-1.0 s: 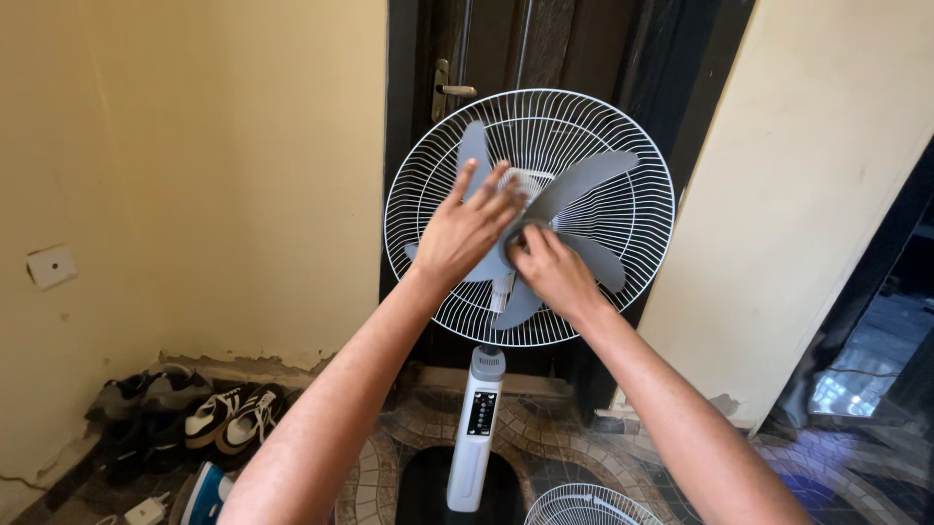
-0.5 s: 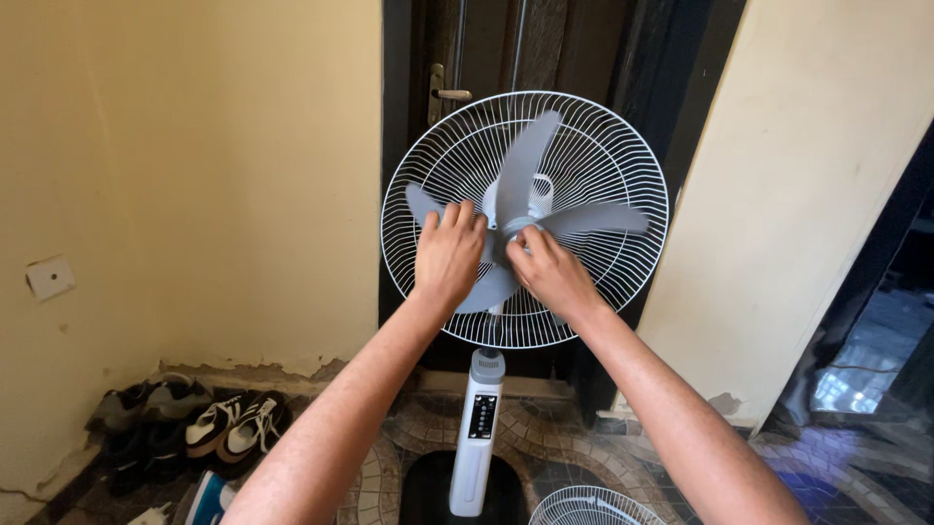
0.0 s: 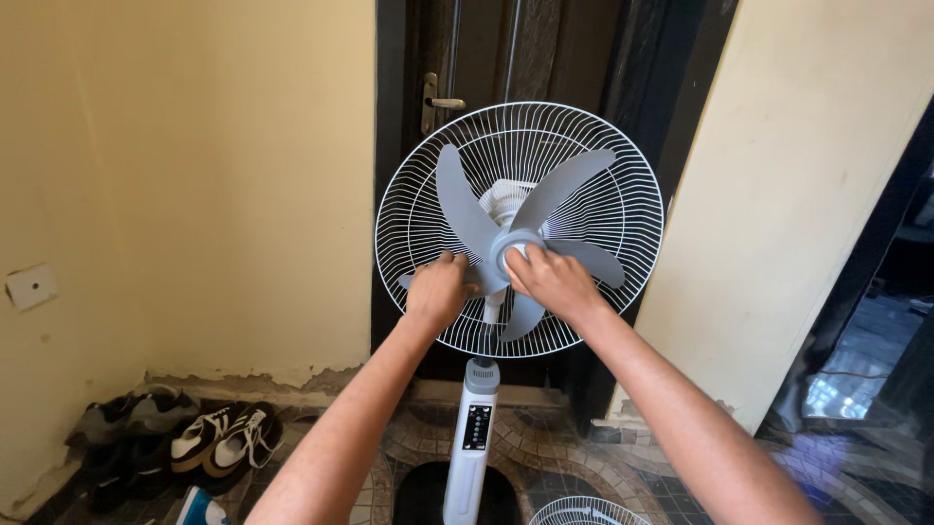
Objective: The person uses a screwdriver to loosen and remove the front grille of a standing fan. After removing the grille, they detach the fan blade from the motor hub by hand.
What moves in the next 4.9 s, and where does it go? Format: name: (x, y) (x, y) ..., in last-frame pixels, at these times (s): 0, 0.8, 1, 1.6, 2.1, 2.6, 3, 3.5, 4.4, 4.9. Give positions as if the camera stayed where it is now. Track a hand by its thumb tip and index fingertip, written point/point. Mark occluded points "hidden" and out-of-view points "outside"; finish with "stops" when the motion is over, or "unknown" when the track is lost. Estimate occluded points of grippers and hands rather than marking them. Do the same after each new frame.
left hand: (473, 289)/(461, 269) (478, 293)/(461, 278) (484, 298)/(466, 284) (481, 298)/(465, 285) (458, 292)/(446, 279) (453, 291)/(429, 258) (442, 277)/(419, 240) (461, 286)/(445, 264) (461, 288)/(458, 272) (478, 303)/(457, 266)
right hand: (512, 271)/(521, 257) (496, 262)/(510, 252) (505, 268)/(514, 256) (499, 256)/(520, 254) (505, 260)/(517, 240) (511, 274)/(500, 253) (533, 278)/(502, 262) (528, 281)/(504, 264) (504, 280)/(502, 263) (504, 283)/(516, 261)

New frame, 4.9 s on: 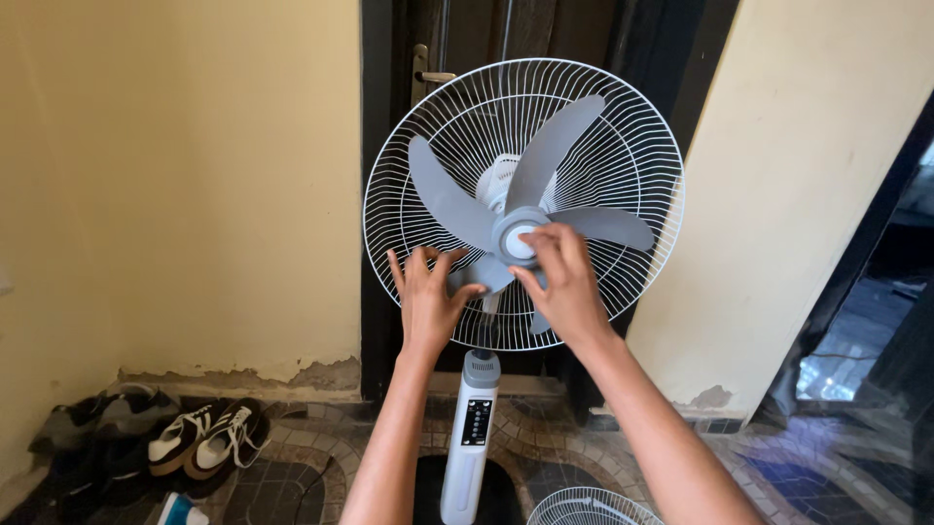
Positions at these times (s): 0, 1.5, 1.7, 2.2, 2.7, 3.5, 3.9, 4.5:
left hand: (484, 290)/(460, 248) (470, 293)/(470, 250) (469, 294)/(469, 250) (466, 292)/(468, 250) (464, 293)/(469, 250) (430, 264)/(413, 250) (415, 257)/(452, 282) (522, 341)/(519, 336)

